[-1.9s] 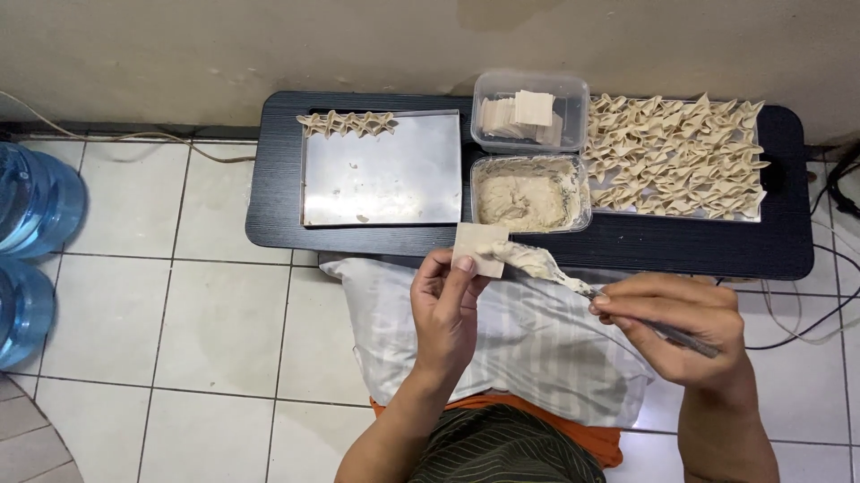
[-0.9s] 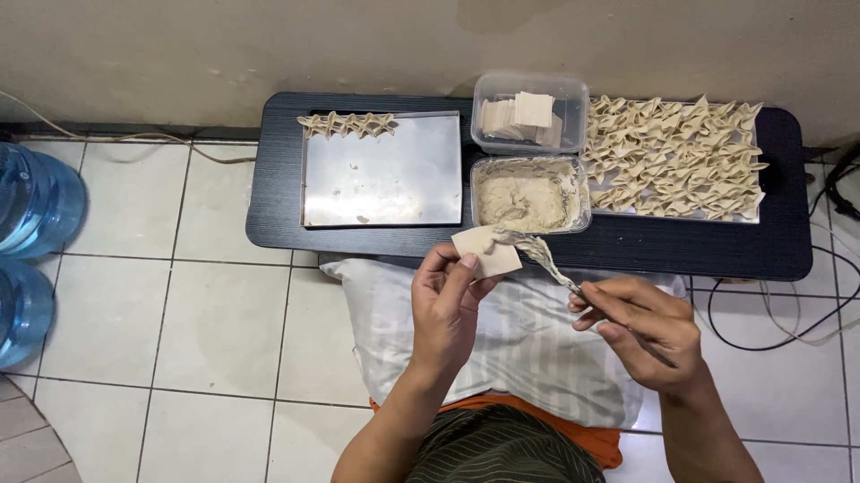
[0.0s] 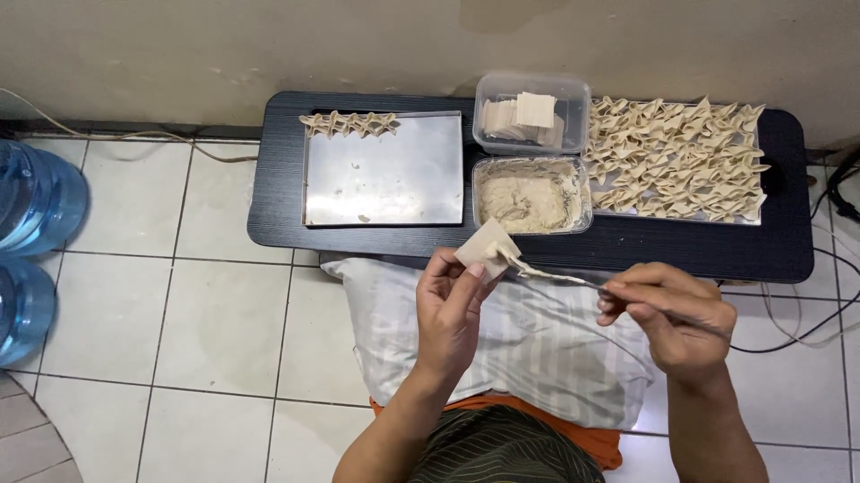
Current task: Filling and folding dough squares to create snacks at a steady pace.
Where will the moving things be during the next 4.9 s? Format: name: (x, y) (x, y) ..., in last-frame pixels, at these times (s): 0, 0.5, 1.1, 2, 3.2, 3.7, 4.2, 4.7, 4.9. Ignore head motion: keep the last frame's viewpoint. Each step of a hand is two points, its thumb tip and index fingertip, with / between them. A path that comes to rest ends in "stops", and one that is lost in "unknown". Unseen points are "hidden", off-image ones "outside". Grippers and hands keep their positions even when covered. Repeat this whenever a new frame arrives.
metal fork: (607, 288) (615, 283) (607, 295) (611, 303) (606, 306) (605, 299) (610, 293) (610, 298) (606, 305)
left hand: (476, 271)/(475, 263) (472, 268)/(476, 267) (471, 262)/(479, 261) (474, 261)/(484, 262) (480, 266)/(491, 264) (467, 261)/(478, 260) (471, 262)/(482, 257) (477, 271)/(482, 264) (484, 271)/(492, 247)
right hand: (630, 306)/(619, 289) (634, 298)/(621, 287) (625, 319)/(617, 303) (625, 320)/(614, 300) (606, 331)/(607, 311) (614, 328)/(615, 309) (626, 317)/(617, 299) (621, 322)/(615, 298) (621, 329)/(608, 310)

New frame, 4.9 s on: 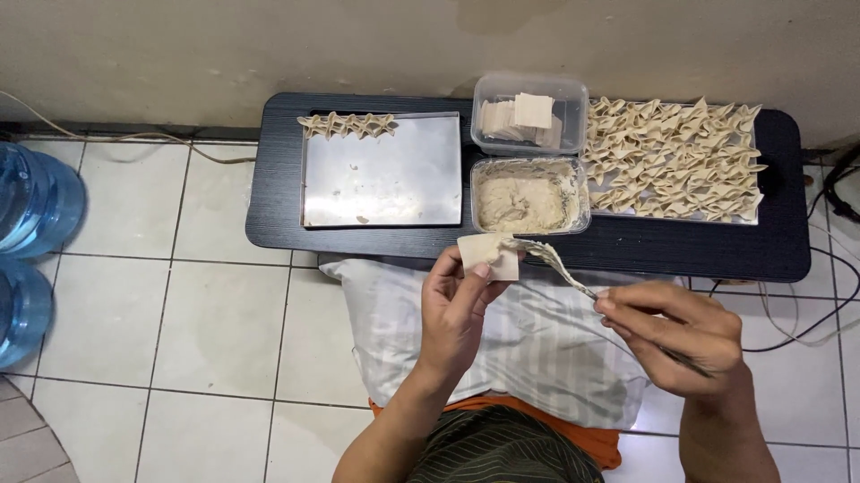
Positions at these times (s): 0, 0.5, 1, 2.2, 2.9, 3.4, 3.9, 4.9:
beige dough square: (488, 256) (485, 256) (496, 260) (487, 255) (489, 253) (493, 253) (492, 256) (476, 241)
metal fork: (605, 305) (598, 314) (618, 304) (600, 314) (612, 304) (621, 305) (609, 312) (626, 306)
left hand: (483, 272)/(491, 248) (471, 266)/(481, 265) (482, 271)/(489, 268) (472, 266)/(480, 265) (475, 270)/(486, 253) (476, 263)/(491, 254) (482, 268)/(497, 257) (458, 248)/(485, 242)
right hand: (620, 328)/(607, 310) (610, 347)/(598, 327) (635, 325)/(631, 306) (615, 339)/(605, 324) (625, 321)/(620, 303) (636, 328)/(629, 311) (625, 338)/(613, 318) (644, 334)/(639, 319)

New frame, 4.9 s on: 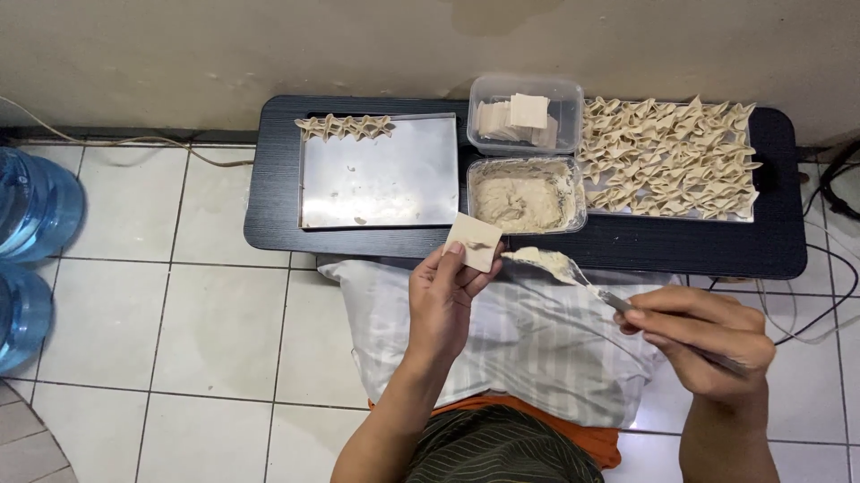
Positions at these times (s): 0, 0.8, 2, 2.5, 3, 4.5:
beige dough square: (473, 241) (470, 221) stops
metal fork: (621, 305) (551, 230) (560, 210) (569, 205) (578, 200) (580, 230)
left hand: (455, 248)/(482, 243) (458, 227)/(468, 219) (460, 227)/(473, 222) (461, 226)/(474, 223) (460, 226)/(473, 223) (456, 232)/(470, 218)
right hand: (639, 332)/(634, 317) (560, 233)/(550, 229) (569, 199)/(555, 204) (584, 195)/(569, 198) (602, 189)/(583, 192) (611, 223)/(587, 221)

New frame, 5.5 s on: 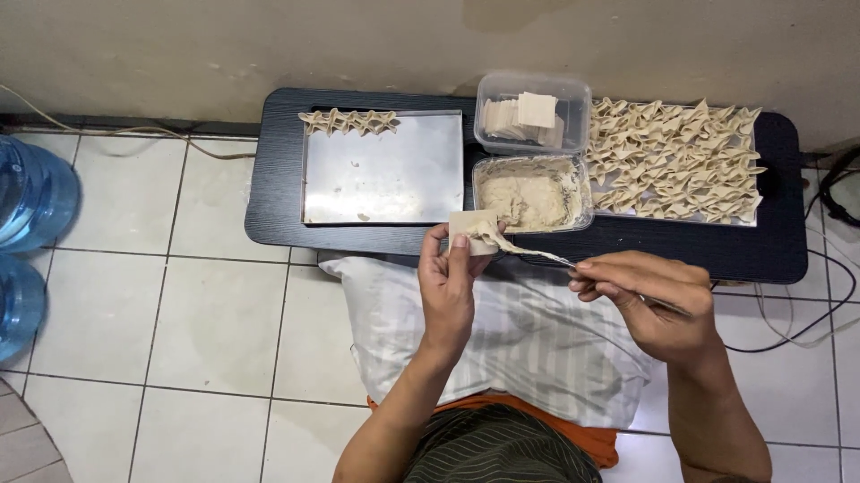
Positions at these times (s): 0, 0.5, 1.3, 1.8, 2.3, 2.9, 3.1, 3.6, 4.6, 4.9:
metal fork: (586, 270) (589, 270) (586, 273) (591, 279) (602, 279) (598, 281) (597, 282) (598, 276) (616, 261) (611, 281)
left hand: (461, 238)/(467, 224) (463, 245)/(473, 231) (458, 247)/(471, 234) (465, 254)/(475, 235) (463, 254)/(482, 243) (461, 257)/(479, 242) (462, 255)/(483, 262) (457, 254)/(480, 249) (463, 260)/(489, 265) (458, 261)/(481, 257)
right hand: (593, 289)/(586, 273) (599, 292)/(592, 277) (607, 302)/(600, 285) (606, 303)/(606, 280) (629, 304)/(614, 290) (608, 307)/(604, 287) (607, 308)/(604, 288) (611, 301)/(612, 285) (639, 271)/(633, 261) (620, 300)/(622, 277)

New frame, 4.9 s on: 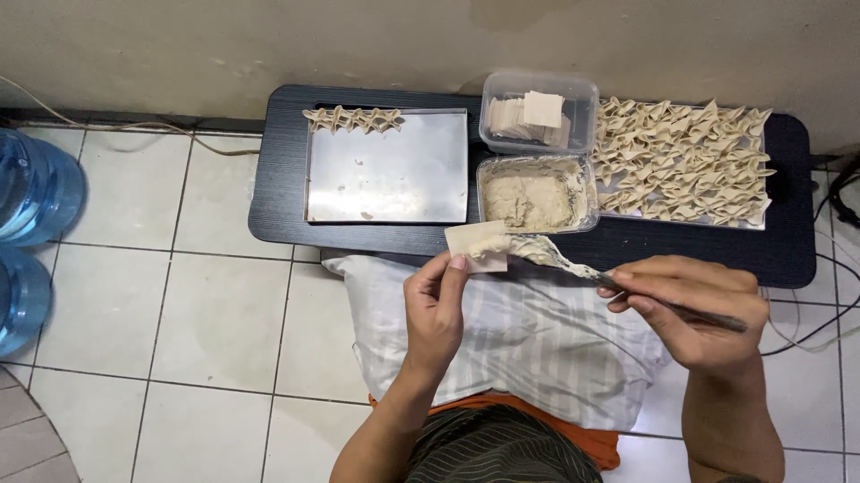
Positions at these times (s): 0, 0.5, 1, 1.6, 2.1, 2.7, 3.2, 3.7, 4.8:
metal fork: (615, 283) (610, 278) (617, 274) (625, 271) (627, 270) (615, 279) (615, 275) (612, 279) (608, 286)
left hand: (461, 262)/(483, 258) (467, 261)/(485, 283) (472, 271)/(495, 268) (470, 267)/(494, 272) (471, 263)/(494, 273) (470, 261)/(489, 256) (466, 261)/(491, 262) (455, 257)/(480, 266) (457, 257)/(483, 259)
right hand: (624, 303)/(626, 280) (625, 301)/(622, 287) (635, 295)/(630, 279) (651, 284)/(638, 274) (644, 282)/(635, 275) (625, 297)/(619, 286) (628, 301)/(627, 285) (629, 302)/(619, 285) (626, 311)/(618, 301)

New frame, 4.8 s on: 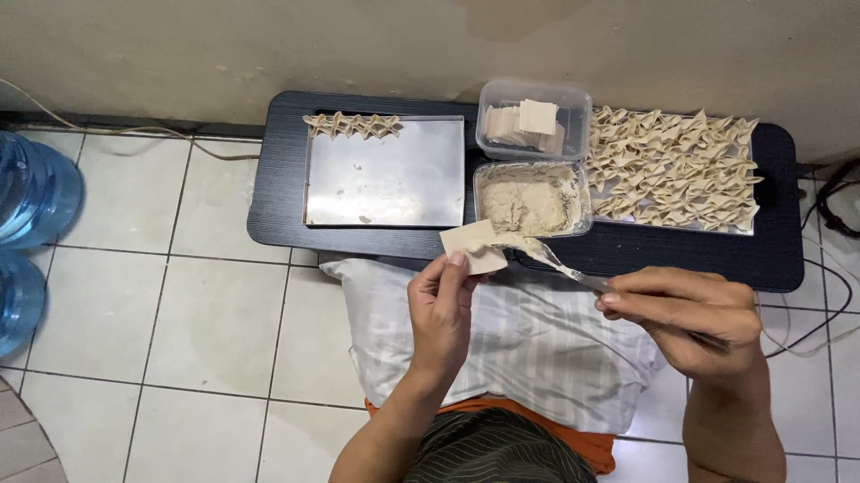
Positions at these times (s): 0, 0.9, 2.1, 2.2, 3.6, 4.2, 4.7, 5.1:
beige dough square: (473, 248) (469, 249) (486, 261) (486, 260) (477, 254) stops
metal fork: (605, 287) (611, 283) (621, 310) (619, 307) (612, 301) (600, 304) (602, 302) (602, 288)
left hand: (458, 259)/(483, 260) (453, 261)/(477, 264) (468, 272)/(494, 278) (470, 271)/(494, 285) (467, 268)/(498, 265) (459, 266)/(489, 273) (459, 260)/(489, 266) (453, 263)/(480, 282)
right hand: (622, 312)/(614, 302) (632, 304)/(621, 289) (634, 329)/(628, 327) (637, 337)/(633, 325) (626, 328)/(627, 312) (615, 330)/(610, 316) (613, 328)/(615, 310) (624, 316)/(615, 296)

